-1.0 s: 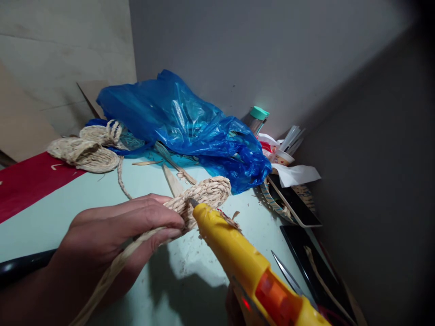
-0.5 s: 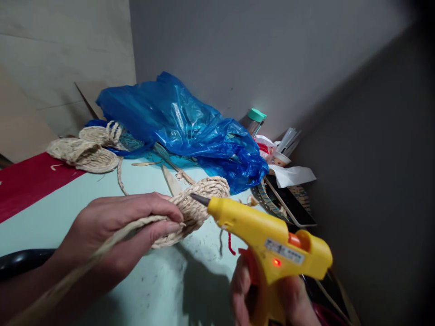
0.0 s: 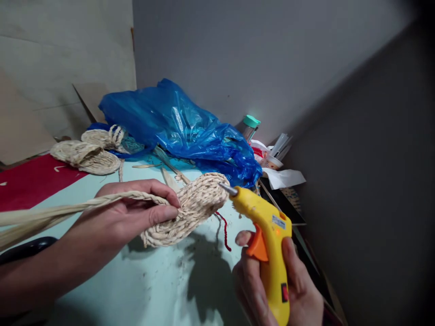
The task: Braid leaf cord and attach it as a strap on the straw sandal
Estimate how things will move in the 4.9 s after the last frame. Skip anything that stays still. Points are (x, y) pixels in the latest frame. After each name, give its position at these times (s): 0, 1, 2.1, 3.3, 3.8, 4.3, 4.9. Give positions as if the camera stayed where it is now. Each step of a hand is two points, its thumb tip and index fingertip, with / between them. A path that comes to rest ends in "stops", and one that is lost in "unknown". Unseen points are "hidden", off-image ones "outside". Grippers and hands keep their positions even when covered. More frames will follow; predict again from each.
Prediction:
yellow hot glue gun: (268, 231) (248, 250) (264, 261) stops
woven straw sandal sole: (188, 211) (185, 227) (171, 297) (188, 300) (186, 284) (179, 268) (176, 257)
braided leaf cord: (129, 196) (147, 189) (153, 247) (221, 231) (218, 236) (213, 234) (198, 214)
left hand: (180, 205)/(174, 208) (181, 220)/(171, 222) unknown
right hand: (279, 228)/(240, 241) (247, 263)/(253, 284) (179, 266)/(173, 268) (194, 266)/(195, 255) (195, 255)/(190, 254) (193, 249)/(194, 243) (202, 258)/(189, 211)

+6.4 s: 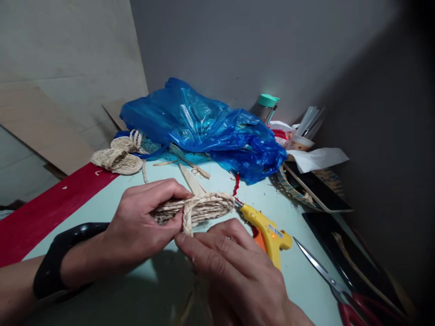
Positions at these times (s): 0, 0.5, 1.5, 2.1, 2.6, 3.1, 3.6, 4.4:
woven straw sandal sole: (194, 209) (196, 205) (207, 227) (206, 230) (204, 231) (210, 224) (208, 216) (210, 210)
braided leaf cord: (188, 226) (184, 241) (188, 183) (179, 184) (179, 186) (196, 175) (204, 163) (209, 153)
left hand: (182, 205)/(188, 206) (194, 200)/(191, 201) (205, 205)/(205, 215) (205, 213)/(202, 215) (207, 211)/(201, 214) (207, 194)/(212, 182) (179, 172)/(170, 192) (196, 183)/(205, 178)
right hand: (197, 265)/(177, 239) (238, 215)/(236, 187) (232, 200)/(228, 214) (229, 206)/(224, 217) (228, 208)/(222, 218) (235, 197)/(232, 208) (239, 194)/(238, 209) (242, 191)/(238, 202)

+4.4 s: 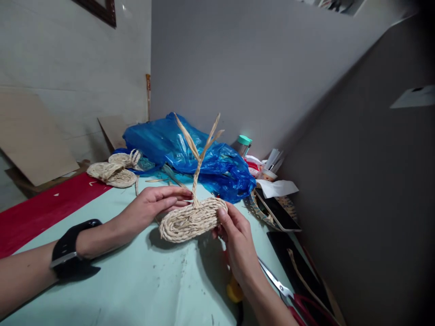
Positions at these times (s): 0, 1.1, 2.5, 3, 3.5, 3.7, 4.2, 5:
woven straw sandal sole: (193, 220) (189, 228) (182, 242) stops
braided leaf cord: (197, 176) (203, 250) (193, 243) (194, 245) (192, 250) (191, 252) (187, 256) (186, 264)
left hand: (185, 197)/(192, 194) (190, 216)/(194, 213) (178, 228)/(182, 212) (193, 254)/(189, 255) (195, 255)/(189, 257) (194, 258)/(185, 262) (189, 263)/(181, 265) (183, 281)/(179, 260)
right hand: (218, 206)/(215, 215) (199, 272)/(200, 252) (200, 251)/(192, 257) (196, 251)/(193, 256) (192, 261)/(192, 250) (193, 269)/(190, 262) (188, 275)/(194, 268) (175, 275)/(189, 292)

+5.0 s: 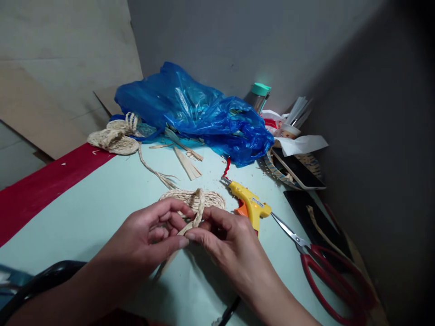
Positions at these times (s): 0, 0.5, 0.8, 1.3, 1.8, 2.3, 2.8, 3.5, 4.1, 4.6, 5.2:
left hand: (193, 235)/(188, 217) (179, 234)/(183, 248) (171, 253)/(197, 240) (196, 248)/(200, 247) (196, 226)/(193, 236) (199, 227)/(192, 229) (195, 233)/(191, 225) (193, 234)/(188, 221) (179, 237)/(183, 236) (182, 258)/(196, 254) (194, 232)/(191, 226)
right hand: (185, 230)/(201, 244) (194, 227)/(197, 249) (197, 226)/(200, 250) (201, 223)/(204, 245) (204, 237)/(202, 232) (204, 250)/(188, 254) (193, 262)/(190, 265) (198, 224)/(205, 239) (199, 231)/(202, 239) (193, 235)/(201, 243) (198, 235)/(202, 240)

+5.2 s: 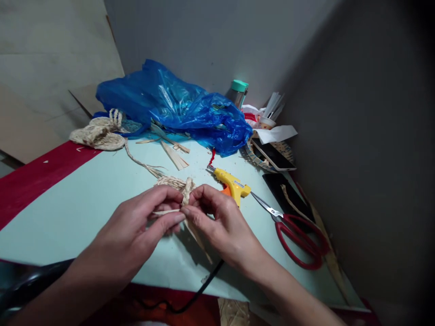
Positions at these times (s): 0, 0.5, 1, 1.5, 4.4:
braided leaf cord: (186, 199) (180, 202) (178, 205) (171, 207) (183, 218)
left hand: (181, 205)/(179, 203) (179, 207)/(174, 212) (179, 215)/(173, 213) (168, 220)/(167, 215) (178, 227)/(170, 229)
right hand: (185, 208)/(189, 212) (192, 215)/(190, 217) (174, 232)/(169, 230) (177, 226)/(175, 221) unknown

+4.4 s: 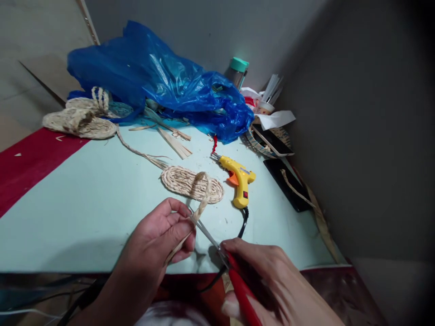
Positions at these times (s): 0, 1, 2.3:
red-handled scissors: hidden (237, 261) (290, 208)
left hand: (197, 218)/(187, 220) (211, 220)/(203, 218) (205, 217)/(202, 216)

